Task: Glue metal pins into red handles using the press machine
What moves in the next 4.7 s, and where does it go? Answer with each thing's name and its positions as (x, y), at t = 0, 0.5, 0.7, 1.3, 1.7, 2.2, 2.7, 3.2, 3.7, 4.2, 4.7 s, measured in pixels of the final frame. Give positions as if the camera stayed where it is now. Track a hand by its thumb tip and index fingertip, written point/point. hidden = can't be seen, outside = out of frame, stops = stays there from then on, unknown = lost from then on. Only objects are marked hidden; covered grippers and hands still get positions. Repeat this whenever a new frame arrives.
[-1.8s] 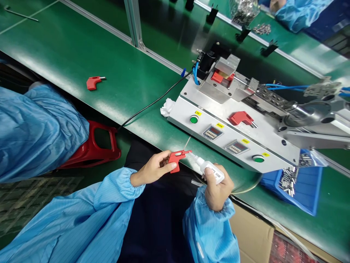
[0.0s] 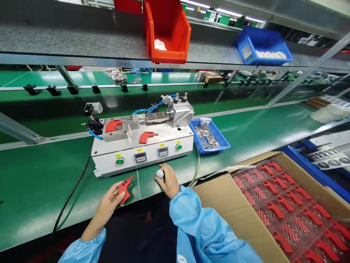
red plastic handle: (125, 189) (125, 190) (125, 190) (127, 189) (129, 184) (131, 182) (131, 182) (131, 181) (128, 182) (114, 166) (121, 117)
red plastic handle: (113, 125) (113, 125) (113, 125) (113, 125) (113, 125) (113, 125) (113, 125) (114, 120) (121, 114) (145, 129) (147, 129)
small metal pin: hidden hidden hidden (202, 132) (147, 123) (126, 113) (129, 112) hidden hidden hidden hidden
left hand: (126, 190)/(125, 182) (125, 191)/(124, 182) (126, 192)/(125, 183) (126, 190)/(128, 181) (126, 186)/(130, 177) (127, 185)/(131, 176) (127, 186)/(131, 176) (127, 185)/(130, 176) (124, 184)/(128, 177) (113, 165)/(115, 159) (114, 118)/(116, 115)
right hand: (156, 178)/(157, 171) (204, 132)/(204, 135) (203, 131)/(204, 131) (196, 131)/(203, 128) (141, 124)/(151, 123) (130, 113)/(129, 115) (128, 113)/(125, 114) (119, 117)/(118, 118) (127, 111)/(128, 113) (150, 128)/(150, 127) (164, 130)/(161, 126)

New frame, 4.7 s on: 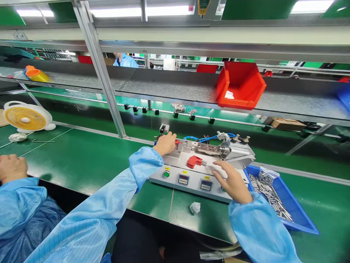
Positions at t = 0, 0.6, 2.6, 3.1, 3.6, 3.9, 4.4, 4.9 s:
white glue bottle: (195, 208) (195, 208) (195, 208) (195, 208) (195, 208) (195, 208) (188, 205) (196, 215)
red plastic handle: (176, 142) (168, 145) stops
red plastic handle: hidden hidden hidden hidden outside (181, 249) (158, 214) (159, 217)
left hand: (172, 142)/(173, 140) (165, 169)/(166, 168) unknown
right hand: (213, 168)/(210, 163) (224, 187)/(225, 186) (242, 250)/(239, 248) outside outside/(252, 251) (175, 254)/(162, 225) (183, 204)/(185, 201) (189, 212)/(188, 209)

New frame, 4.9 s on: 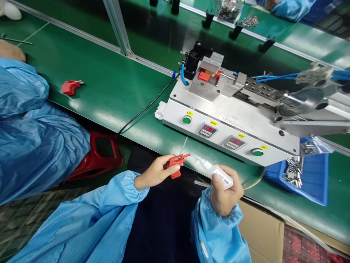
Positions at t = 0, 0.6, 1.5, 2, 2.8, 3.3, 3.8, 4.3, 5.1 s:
white glue bottle: (219, 174) (210, 174) (213, 166) stops
red plastic handle: (176, 164) (175, 165) (168, 158) (161, 142) (164, 143) (167, 141) (166, 139) (165, 139) (158, 142)
small metal pin: hidden hidden hidden hidden (339, 177) (273, 91) (230, 73) (229, 72) hidden
left hand: (183, 164)/(183, 163) (181, 165)/(183, 163) (176, 160)/(171, 159) (167, 144)/(162, 139) (170, 144)/(167, 140) (171, 140)/(171, 138) (169, 139)/(169, 138) (168, 138)/(168, 137) (162, 143)/(160, 138)
right hand: (214, 171)/(211, 165) (202, 170)/(203, 167) (209, 165)/(212, 162) (271, 178)/(265, 173) (330, 173)/(332, 169) (271, 101)/(268, 94) (233, 78)/(225, 75) (229, 74)/(228, 77) (220, 83)/(221, 87)

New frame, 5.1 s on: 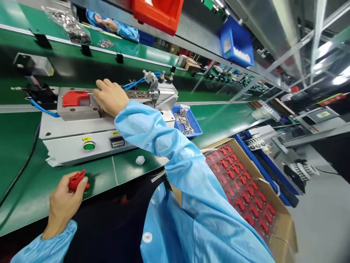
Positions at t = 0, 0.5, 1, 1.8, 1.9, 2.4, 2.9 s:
red plastic handle: (74, 98) (71, 100) (40, 64) (144, 114) stops
red plastic handle: (78, 181) (78, 182) (75, 179) (83, 85) (79, 86) (75, 94) (75, 94)
left hand: (83, 178)/(78, 175) (86, 178)/(80, 175) (84, 175)/(78, 170) (75, 86)/(77, 83) (76, 88)/(76, 88) (88, 140)/(89, 138) (85, 141)/(88, 139)
right hand: (93, 94)/(98, 97) (83, 95)/(74, 94) (68, 75)/(63, 75) (150, 116)/(146, 111) (159, 121)/(157, 115) (159, 129)/(162, 127) (158, 128)/(162, 129)

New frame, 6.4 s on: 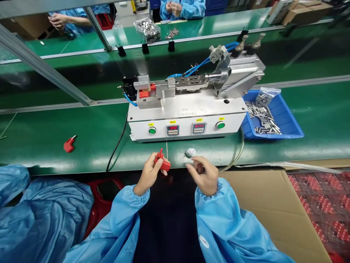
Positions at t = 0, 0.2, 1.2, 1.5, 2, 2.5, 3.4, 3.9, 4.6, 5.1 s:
white glue bottle: (190, 153) (190, 153) (187, 159) (188, 157) (185, 158) (187, 156) (194, 153) stops
red plastic handle: (162, 161) (170, 158) (164, 157) (164, 157) (164, 157) (164, 157) (162, 159) (162, 158) (162, 156) (161, 153)
small metal pin: hidden hidden hidden hidden hidden hidden hidden hidden (239, 113) (161, 78)
left hand: (164, 158)/(165, 160) (173, 158)/(171, 159) (163, 155)/(166, 158) (163, 155)/(166, 158) (163, 154)/(167, 158) (163, 154)/(166, 158) (162, 154)/(160, 159) (161, 154)/(161, 159) (162, 152)/(162, 157) (160, 149)/(162, 155)
right hand: (185, 163)/(186, 157) (189, 155)/(194, 143) (184, 158)/(184, 157) (184, 157)/(184, 156) (183, 154)/(183, 161) (187, 151)/(189, 161) (207, 157)/(212, 148) unknown

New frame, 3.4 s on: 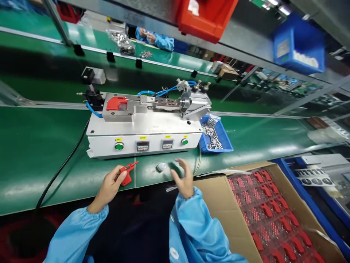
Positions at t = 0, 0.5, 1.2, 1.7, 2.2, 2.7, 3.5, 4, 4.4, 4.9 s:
red plastic handle: (116, 103) (116, 103) (116, 103) (116, 103) (116, 103) (116, 103) (125, 87) (155, 120) stops
red plastic handle: (127, 173) (127, 173) (128, 171) (127, 167) (126, 166) (126, 166) (125, 165) (120, 166) (124, 89) (119, 96)
small metal pin: hidden hidden (196, 132) (131, 89) (132, 92) (134, 91) hidden hidden hidden hidden
left hand: (127, 169)/(125, 174) (126, 169)/(126, 173) (128, 166)/(128, 171) (126, 163)/(127, 168) (125, 162)/(124, 168) (126, 162)/(123, 169) (125, 162)/(128, 164) (122, 161)/(126, 155) (119, 95)/(123, 87) (115, 99)/(115, 99)

